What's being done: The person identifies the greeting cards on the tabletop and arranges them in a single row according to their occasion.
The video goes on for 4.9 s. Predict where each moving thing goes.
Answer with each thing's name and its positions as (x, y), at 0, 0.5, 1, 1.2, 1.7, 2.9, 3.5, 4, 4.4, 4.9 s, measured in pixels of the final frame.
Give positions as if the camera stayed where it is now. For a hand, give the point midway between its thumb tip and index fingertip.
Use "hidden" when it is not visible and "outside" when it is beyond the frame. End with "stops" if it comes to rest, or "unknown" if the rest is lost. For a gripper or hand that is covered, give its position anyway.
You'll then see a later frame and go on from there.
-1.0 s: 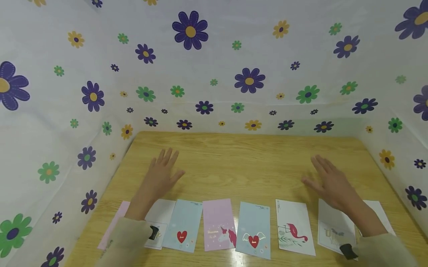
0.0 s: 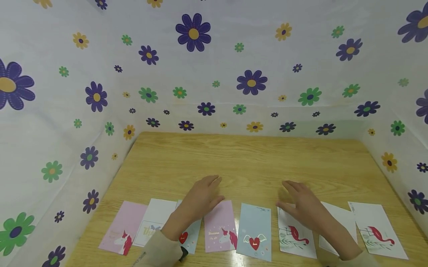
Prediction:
light blue card with winged red heart: (255, 231) (255, 231) (255, 231) (255, 231) (255, 231) (255, 232) (255, 232) (260, 228) (260, 217) (255, 205)
left hand: (223, 186) (235, 193) (243, 200) (245, 204) (247, 209) (247, 210) (247, 209) (247, 201) (247, 193) (240, 182)
right hand: (278, 191) (268, 200) (264, 209) (264, 213) (264, 217) (263, 216) (263, 213) (268, 203) (269, 193) (266, 181)

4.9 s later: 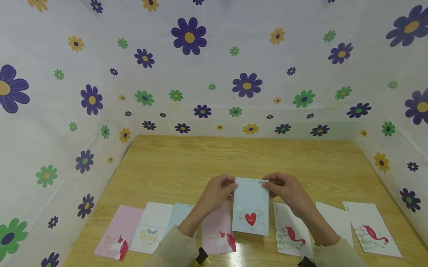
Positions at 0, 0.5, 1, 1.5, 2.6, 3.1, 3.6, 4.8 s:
light blue card with winged red heart: (251, 206) (241, 192) (234, 182) (223, 172) (198, 159) (187, 155) (178, 154) (165, 159)
left hand: (237, 183) (228, 171) (222, 165) (212, 161) (189, 154) (178, 151) (169, 150) (159, 158)
right hand: (262, 182) (255, 182) (247, 176) (236, 168) (212, 156) (201, 154) (192, 153) (173, 164)

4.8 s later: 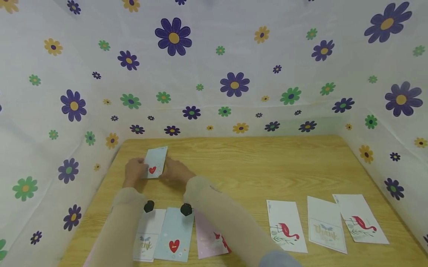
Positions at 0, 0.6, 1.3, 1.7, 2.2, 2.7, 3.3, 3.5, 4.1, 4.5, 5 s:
pink unicorn card: (210, 237) (210, 237) (210, 237) (210, 237) (210, 237) (210, 237) (210, 237) (210, 237) (210, 237) (216, 248) (214, 248)
left hand: (148, 162) (147, 166) (146, 167) (146, 167) (155, 166) (170, 186) (178, 208) (178, 210) (179, 215) stops
right hand: (164, 167) (166, 173) (165, 172) (164, 171) (182, 174) (193, 192) (194, 211) (194, 214) (193, 220) stops

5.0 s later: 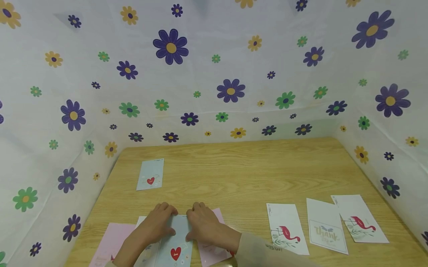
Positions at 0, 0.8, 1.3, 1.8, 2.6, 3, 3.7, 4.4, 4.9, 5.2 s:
light blue card with winged red heart: (177, 242) (177, 241) (177, 241) (176, 241) (179, 233) (179, 221) (186, 201) (187, 191) (186, 184) (184, 181)
pink unicorn card: (215, 250) (215, 250) (216, 249) (217, 249) (219, 239) stops
left hand: (179, 222) (179, 221) (178, 221) (175, 218) (174, 211) (172, 201) (176, 196) (176, 186) (174, 179) (173, 176)
right hand: (191, 227) (190, 224) (191, 221) (192, 215) (190, 214) (192, 215) (198, 197) (199, 188) (198, 180) (198, 178)

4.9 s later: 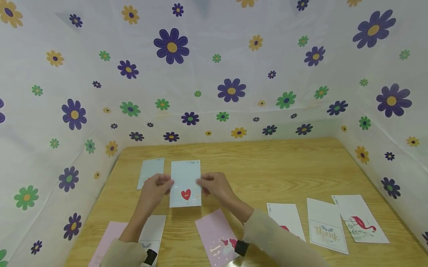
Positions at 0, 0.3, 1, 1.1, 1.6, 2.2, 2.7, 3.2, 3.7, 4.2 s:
light blue card with winged red heart: (186, 183) (184, 180) (184, 173) (184, 172) (182, 169) (180, 164) (178, 165) (178, 167) stops
left hand: (175, 179) (174, 176) (174, 169) (174, 168) (172, 164) (170, 160) (169, 162) (170, 166) (170, 170) (170, 170)
right hand: (199, 180) (198, 177) (198, 168) (198, 167) (196, 164) (194, 159) (192, 160) (193, 165) stops

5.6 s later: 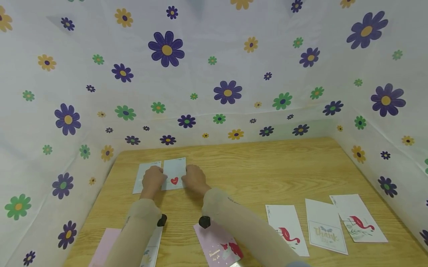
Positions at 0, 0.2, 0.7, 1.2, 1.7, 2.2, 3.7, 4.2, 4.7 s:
left hand: (166, 173) (166, 173) (166, 173) (166, 172) (171, 166) (180, 170) (198, 214) (203, 220) (205, 223)
right hand: (187, 175) (187, 175) (186, 175) (186, 171) (192, 168) (203, 169) (217, 205) (218, 214) (217, 218)

